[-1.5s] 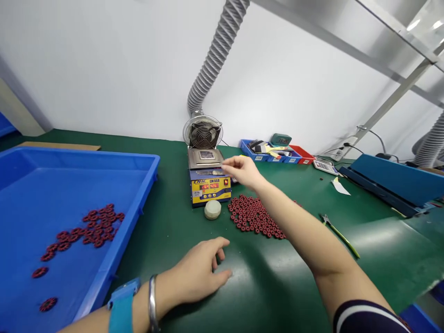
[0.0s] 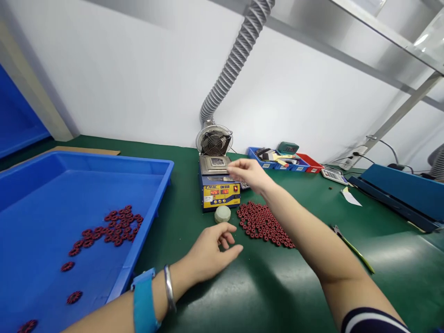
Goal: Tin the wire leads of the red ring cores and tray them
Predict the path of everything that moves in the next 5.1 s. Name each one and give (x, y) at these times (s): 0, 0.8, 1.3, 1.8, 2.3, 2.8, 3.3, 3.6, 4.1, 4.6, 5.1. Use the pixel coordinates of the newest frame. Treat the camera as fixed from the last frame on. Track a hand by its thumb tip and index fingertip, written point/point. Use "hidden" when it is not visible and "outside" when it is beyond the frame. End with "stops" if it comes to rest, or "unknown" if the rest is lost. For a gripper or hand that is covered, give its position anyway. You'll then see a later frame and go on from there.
red ring core with wire leads: (228, 168) (255, 263) (256, 262) (254, 265) (254, 266) (255, 270) (255, 272) (254, 274) stops
left hand: (241, 248)/(238, 234) (258, 260)/(247, 262) (255, 261)/(246, 264) (253, 261)/(246, 266) (255, 261)/(247, 271) (256, 264)/(249, 276) (257, 269)/(249, 282) (256, 270)/(248, 283) (259, 269)/(253, 283) (252, 258)/(247, 261) (246, 246)/(240, 252)
right hand: (226, 169)/(227, 171) (250, 278)/(256, 262) (256, 271)/(254, 257) (255, 274)/(253, 260) (255, 270)/(249, 264) (259, 268)/(254, 271) (255, 272)/(254, 276) (258, 277)/(258, 280) (259, 277)/(258, 280) (258, 279)/(253, 267) (259, 281)/(252, 266)

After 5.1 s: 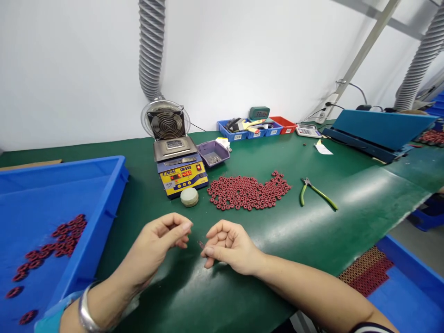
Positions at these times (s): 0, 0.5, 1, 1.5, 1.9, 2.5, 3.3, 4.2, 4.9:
red ring core with wire leads: (205, 249) (207, 250) (206, 253) (208, 245) (212, 245) (215, 192) (182, 137) (194, 171) hidden
left hand: (193, 224)/(191, 231) (189, 221)/(187, 228) (197, 226)/(193, 235) (204, 238)/(195, 251) (204, 237)/(199, 243) (191, 222)/(192, 227) (197, 235)/(197, 218) (192, 219)/(189, 204) unknown
right hand: (205, 253)/(208, 239) (204, 252)/(210, 248) (202, 256)/(208, 253) (205, 251)/(209, 244) (202, 256)/(209, 246) (201, 194)/(203, 190) (177, 139)/(176, 142) (174, 174)/(177, 169) (254, 228)/(253, 212)

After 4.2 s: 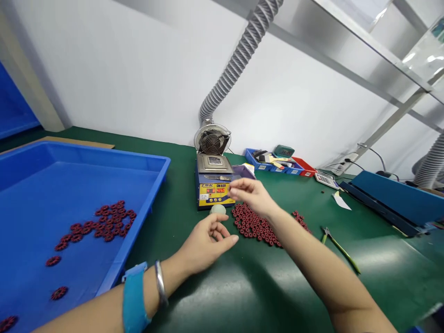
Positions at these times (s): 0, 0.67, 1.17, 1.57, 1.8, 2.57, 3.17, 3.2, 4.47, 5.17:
red ring core with wire leads: (230, 190) hidden hidden hidden (94, 276) stops
red ring core with wire leads: hidden hidden (300, 240) (300, 247) (256, 277) (253, 258) (229, 176) (228, 173) (225, 201) (225, 211)
right hand: (230, 191)/(229, 187) (289, 266)/(291, 248) (301, 243)/(303, 241) (299, 250)/(298, 249) (263, 285)/(260, 281) (252, 266)/(251, 258) (228, 174)/(229, 177) (227, 171)/(228, 174) (223, 200)/(224, 206) (225, 211)/(226, 217)

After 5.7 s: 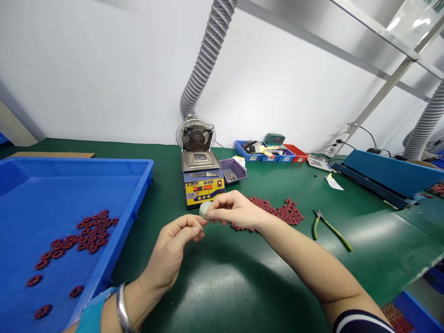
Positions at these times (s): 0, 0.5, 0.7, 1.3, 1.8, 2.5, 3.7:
red ring core with wire leads: (208, 215) (209, 221) (209, 222) (211, 215) (215, 178) (200, 149) (207, 182)
left hand: (202, 227)/(201, 234) (207, 228)/(203, 241) (210, 231)/(206, 244) (213, 231)/(209, 231) (211, 226)/(207, 231) (224, 249)/(220, 246) (219, 237)/(215, 233)
right hand: (206, 216)/(210, 220) (207, 222)/(209, 226) (207, 224)/(209, 228) (208, 213)/(210, 216) (212, 178)/(213, 181) (201, 150)/(201, 149) (205, 185)/(208, 184)

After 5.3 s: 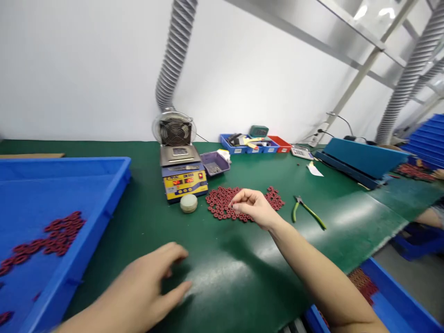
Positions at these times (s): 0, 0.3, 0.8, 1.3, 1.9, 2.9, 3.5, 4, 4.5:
red ring core with wire leads: (232, 205) (193, 152) (176, 143) (174, 148) (177, 161) hidden hidden hidden hidden
red ring core with wire leads: hidden hidden hidden hidden hidden hidden (266, 215) (198, 159) (176, 143)
left hand: (188, 284)/(186, 268) (190, 268)/(193, 253) (189, 275)/(192, 258) (189, 281)/(190, 261) (193, 235)/(193, 223) unknown
right hand: (232, 208)/(233, 205) (192, 153)/(191, 156) (176, 144)/(177, 146) (175, 149)/(175, 147) (173, 162)/(176, 163) (258, 226)/(260, 216) (265, 218)/(266, 217) (198, 161)/(197, 160) (175, 144)/(178, 144)

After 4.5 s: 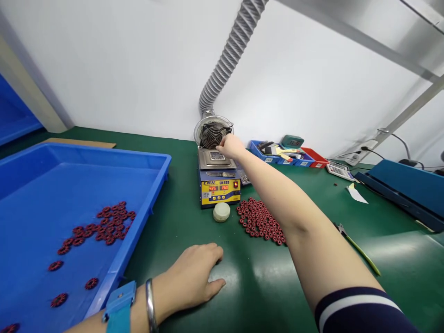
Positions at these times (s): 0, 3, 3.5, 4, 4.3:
red ring core with wire leads: hidden hidden outside (245, 264) (246, 265)
left hand: (222, 282)/(219, 272) outside outside (250, 259)/(245, 252) (252, 262)/(245, 259)

